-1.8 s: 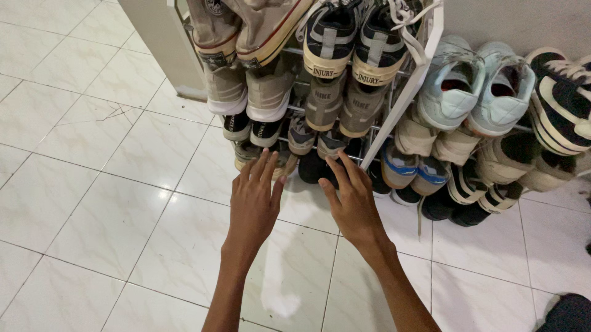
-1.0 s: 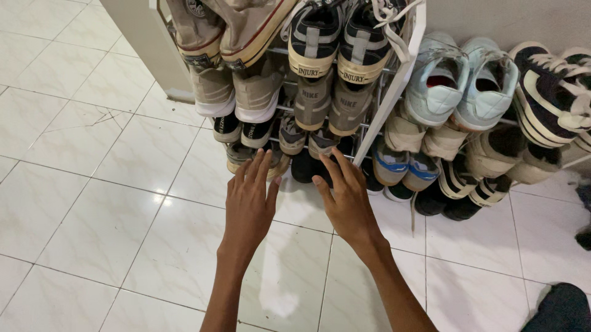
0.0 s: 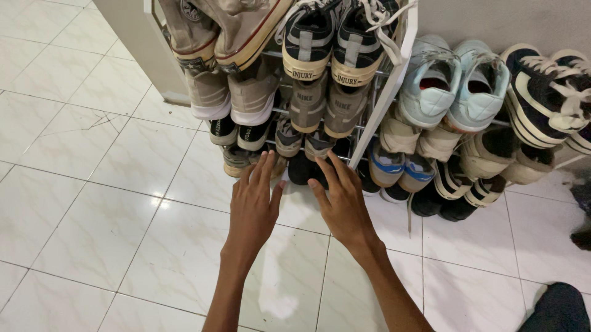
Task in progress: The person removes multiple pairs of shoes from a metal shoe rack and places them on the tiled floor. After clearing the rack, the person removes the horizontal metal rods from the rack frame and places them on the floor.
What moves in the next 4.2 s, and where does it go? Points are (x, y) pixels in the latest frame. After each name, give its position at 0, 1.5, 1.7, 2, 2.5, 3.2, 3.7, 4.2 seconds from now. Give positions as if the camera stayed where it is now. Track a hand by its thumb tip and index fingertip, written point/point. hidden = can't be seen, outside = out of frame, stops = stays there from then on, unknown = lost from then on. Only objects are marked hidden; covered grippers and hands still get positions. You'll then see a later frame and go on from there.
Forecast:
black sneaker with grey stripes: (307, 41) (303, 30) (302, 30) (304, 29) (299, 9) (298, 31) (259, 59) (53, 120)
black sneaker with grey stripes: (358, 44) (361, 33) (361, 36) (364, 34) (375, 19) (382, 45) (337, 66) (168, 99)
left hand: (282, 183)/(270, 152) (301, 93)/(294, 34) (308, 86)/(293, 32) (323, 76)/(289, 21) (318, 56)/(266, 1) (318, 80)/(255, 29) (286, 113)/(223, 55) (133, 173)/(38, 144)
right hand: (311, 183)/(321, 159) (321, 91)/(354, 43) (320, 86)/(359, 42) (328, 74)/(377, 30) (334, 63)/(402, 18) (334, 86)/(411, 54) (288, 115)/(359, 85) (141, 181)/(184, 144)

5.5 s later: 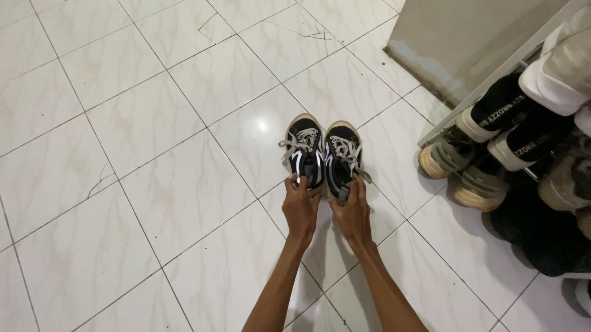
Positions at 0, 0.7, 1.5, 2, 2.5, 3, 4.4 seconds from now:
black sneaker with grey stripes: (304, 152) (310, 151) (320, 186) stops
black sneaker with grey stripes: (343, 159) (343, 155) (350, 190) stops
left hand: (319, 194)/(306, 179) (321, 190)/(309, 178) (589, 208)/outside outside outside outside (543, 323)/outside
right hand: (329, 198)/(347, 179) (331, 193)/(345, 180) outside outside outside outside outside

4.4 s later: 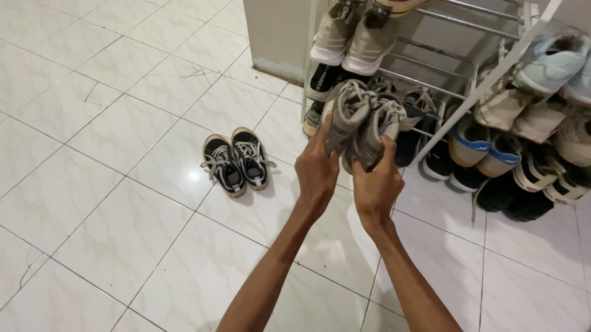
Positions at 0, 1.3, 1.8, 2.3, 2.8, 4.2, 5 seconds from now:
grey Nike high-top: (344, 115) (207, 139) (212, 145) (209, 138) (211, 142) stops
grey Nike high-top: (377, 132) (232, 128) (235, 137) (238, 133) (241, 137) stops
left hand: (336, 151)/(327, 110) (219, 165)/(198, 156) (227, 165)/(210, 157) (226, 154)/(201, 147) (271, 111)/(257, 97) (345, 9)/outside (338, 5)/outside
right hand: (355, 158)/(382, 136) (243, 163)/(243, 143) (249, 163)/(251, 130) (246, 156)/(262, 136) (296, 108)/(302, 103) (348, 13)/outside (343, 5)/outside

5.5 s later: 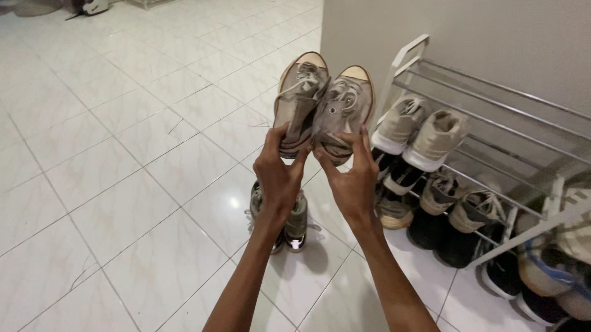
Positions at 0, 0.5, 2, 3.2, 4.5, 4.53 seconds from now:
beige Converse high-top: (299, 101) (196, 175) (204, 215) (221, 227) stops
beige Converse high-top: (344, 111) (233, 174) (231, 210) (236, 221) stops
left hand: (309, 146)/(292, 125) (218, 208)/(199, 199) (218, 246)/(209, 234) (344, 163)/(338, 150) (391, 144)/(374, 117) (391, 145)/(374, 117)
right hand: (317, 150)/(337, 139) (223, 213)/(233, 185) (230, 242)/(232, 232) (382, 162)/(392, 165) (397, 155)/(435, 135) (396, 156)/(436, 136)

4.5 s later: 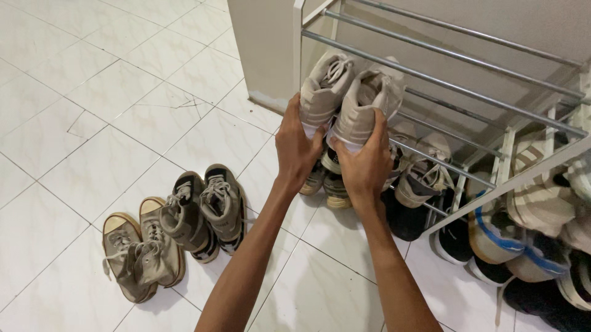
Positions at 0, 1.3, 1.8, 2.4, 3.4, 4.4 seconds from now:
beige sneaker with white sole: (324, 91) (165, 158) (76, 216) (106, 236) (124, 233) (121, 246)
beige sneaker with white sole: (368, 105) (219, 161) (130, 200) (146, 222) (159, 220) (161, 231)
left hand: (325, 126)/(299, 92) (183, 202)/(130, 178) (108, 256)/(56, 253) (134, 265)/(100, 267) (148, 266)/(118, 270) (168, 228)/(155, 219)
right hand: (333, 138)/(375, 108) (200, 219)/(231, 168) (131, 257)/(146, 209) (152, 271)/(156, 229) (177, 264)/(176, 225) (208, 227)/(217, 216)

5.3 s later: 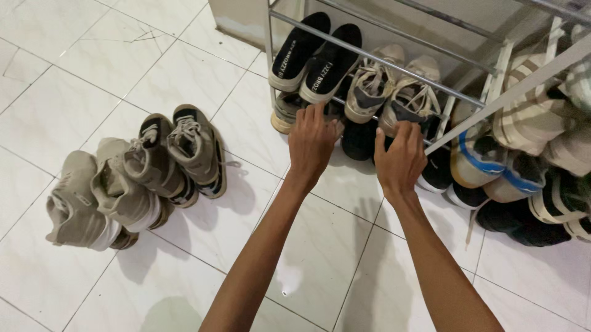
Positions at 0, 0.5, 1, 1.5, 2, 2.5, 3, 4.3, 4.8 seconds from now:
cream sneaker with dark heel: (373, 85) (370, 84) (369, 89) (369, 102) (350, 134) (269, 149) (126, 172) outside outside
cream sneaker with dark heel: (413, 95) (406, 99) (401, 101) (403, 117) (388, 148) (318, 161) (193, 163) outside (0, 266)
left hand: (335, 123)/(324, 105) (370, 126)/(351, 97) (364, 123)/(352, 96) (363, 137)/(352, 112) (345, 174)/(332, 148) (262, 201)/(243, 175) (134, 232)/(102, 214) outside outside
right hand: (378, 132)/(396, 130) (379, 127)/(425, 113) (376, 129)/(400, 121) (374, 143)/(405, 131) (355, 186)/(390, 173) (284, 213)/(317, 193) (162, 233)/(183, 203) outside (16, 322)/(4, 291)

